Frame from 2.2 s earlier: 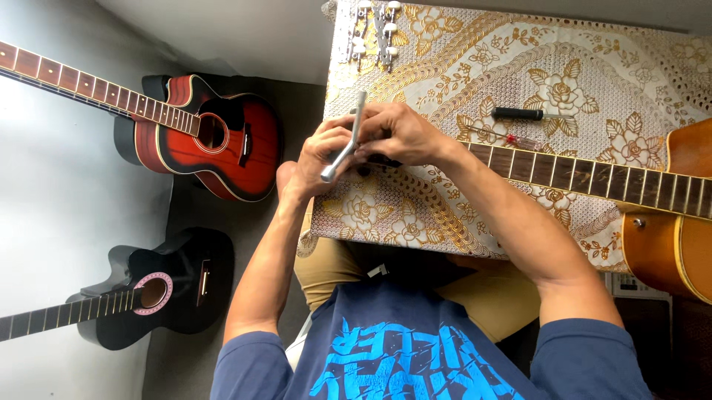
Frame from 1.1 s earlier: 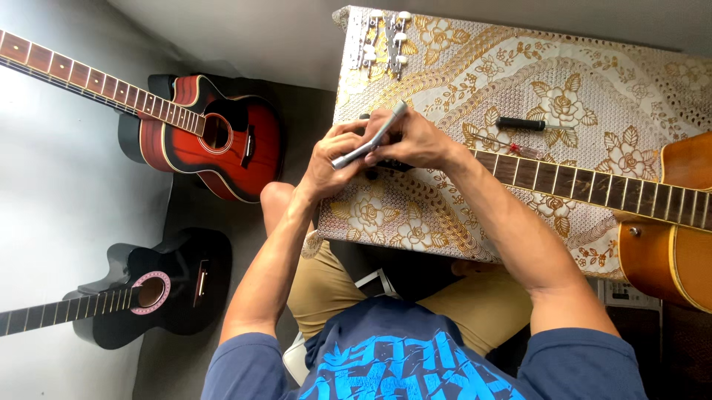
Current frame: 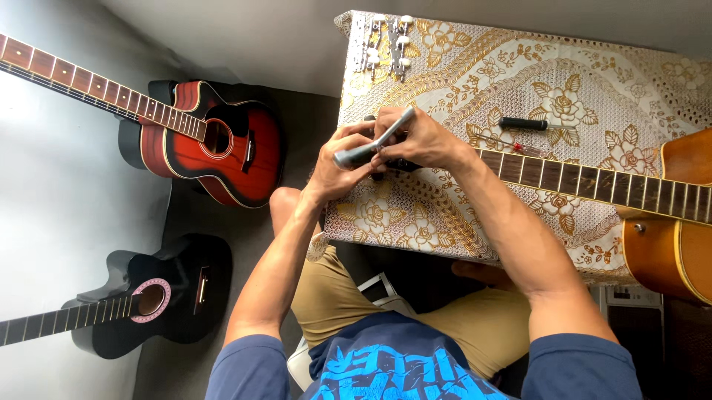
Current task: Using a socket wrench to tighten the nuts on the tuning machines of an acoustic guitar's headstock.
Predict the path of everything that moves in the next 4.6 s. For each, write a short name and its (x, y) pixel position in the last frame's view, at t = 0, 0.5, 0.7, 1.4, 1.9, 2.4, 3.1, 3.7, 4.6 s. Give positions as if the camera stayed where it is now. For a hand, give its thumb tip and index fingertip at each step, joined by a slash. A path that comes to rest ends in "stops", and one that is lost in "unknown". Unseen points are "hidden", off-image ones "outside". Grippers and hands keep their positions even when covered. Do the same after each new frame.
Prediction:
left hand: (382, 163)/(378, 152) (382, 162)/(378, 151) (383, 161)/(377, 154) (383, 161)/(378, 150) (382, 163)/(378, 151) (381, 162)/(377, 153) (372, 159)/(373, 155) (361, 151)/(376, 150) (377, 160)/(371, 158)
right hand: (372, 156)/(378, 152) (371, 156)/(371, 152) (370, 159)/(373, 157) (373, 157)/(371, 147) (366, 154)/(372, 137) (366, 146)/(380, 143) (368, 141)/(377, 141) (377, 142)/(369, 146) (373, 141)/(364, 151)

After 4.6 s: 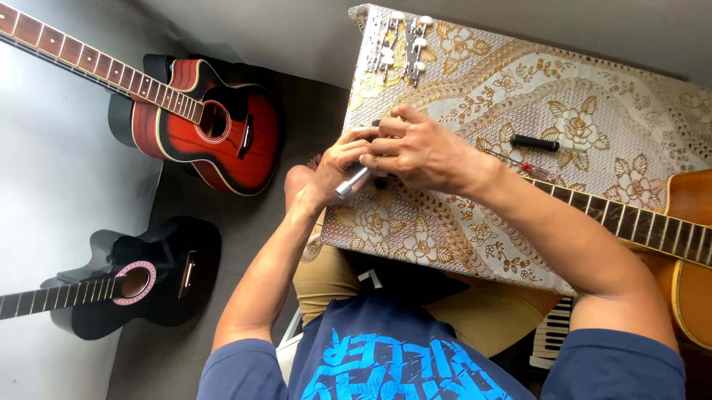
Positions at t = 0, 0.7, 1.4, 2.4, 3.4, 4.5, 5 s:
silver Y-shaped socket wrench: (375, 162) (375, 162) (374, 159) (377, 158) (359, 157) stops
left hand: (383, 169)/(377, 166) (382, 164)/(376, 165) (380, 160)/(379, 165) (383, 163)/(380, 164) (348, 157)/(368, 149) (374, 165)/(360, 163) (369, 159)/(365, 159)
right hand: (382, 153)/(372, 162) (372, 162)/(373, 158) (374, 158)/(373, 156) (391, 154)/(368, 149) (349, 157)/(358, 156) (377, 126)/(375, 118) (358, 167)/(351, 155)

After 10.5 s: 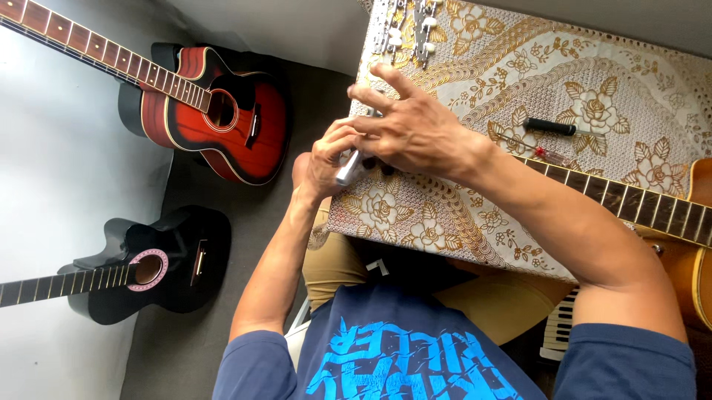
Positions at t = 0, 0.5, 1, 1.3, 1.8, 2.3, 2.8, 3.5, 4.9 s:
silver Y-shaped socket wrench: (359, 146) (360, 139) (358, 139) (357, 139) (355, 143) (364, 131) (361, 136) (362, 140) (363, 146)
left hand: (362, 150)/(367, 146) (358, 154)/(360, 150) (375, 155)/(376, 149) (367, 152)/(370, 151) (354, 157)/(362, 156) (361, 153)/(368, 150) (357, 149)/(369, 147) (366, 148)/(371, 150) (373, 151)/(373, 153)
right hand: (364, 142)/(343, 136) (359, 135)/(360, 139) (377, 130)/(343, 157) (351, 148)/(341, 145) (356, 155)/(331, 152) (374, 144)/(371, 132) (367, 149)/(356, 146) (365, 145)/(366, 136) (382, 138)/(362, 143)

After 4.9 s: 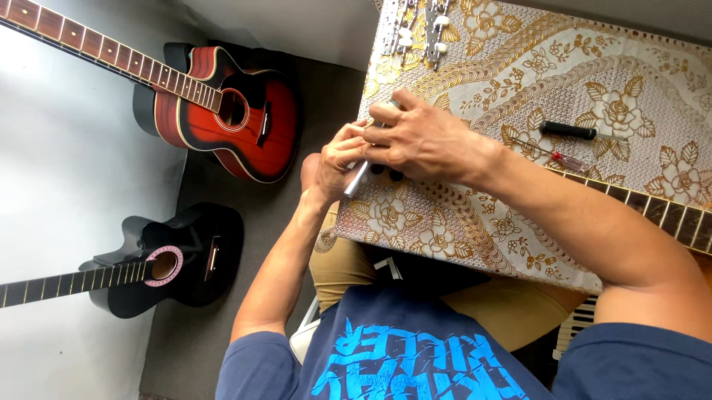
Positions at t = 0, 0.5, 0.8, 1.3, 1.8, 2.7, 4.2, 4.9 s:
silver Y-shaped socket wrench: (370, 153) (368, 146) (371, 149) (371, 150) (373, 154) (436, 112) (437, 117) (425, 127)
left hand: (380, 158)/(380, 159) (380, 161)/(379, 157) (378, 169)/(378, 161) (376, 171)/(376, 161) (376, 158)/(374, 162) (385, 157)/(387, 149) (435, 143)/(433, 131) (430, 145)/(428, 140)
right hand: (389, 147)/(368, 151) (395, 140)/(354, 152) (393, 142)/(366, 154) (382, 139)/(365, 150) (376, 145)/(369, 147) (437, 108)/(436, 107) (457, 113)/(419, 120) (431, 142)/(423, 133)

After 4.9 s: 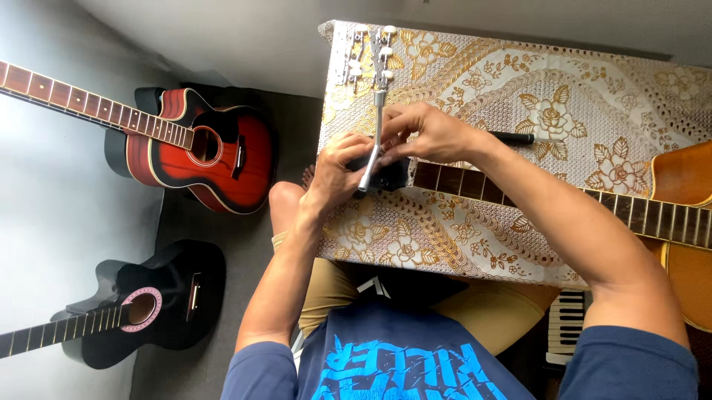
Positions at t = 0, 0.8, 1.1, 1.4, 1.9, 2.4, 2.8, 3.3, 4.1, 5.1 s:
right hand: (384, 158)/(375, 151) (376, 158)/(375, 155) (377, 155)/(372, 152) (382, 157)/(378, 151) (372, 151)/(378, 144) (370, 130)/(371, 117) (386, 158)/(370, 161) (388, 158)/(377, 150) (381, 152)/(365, 144) (375, 155)/(382, 148)

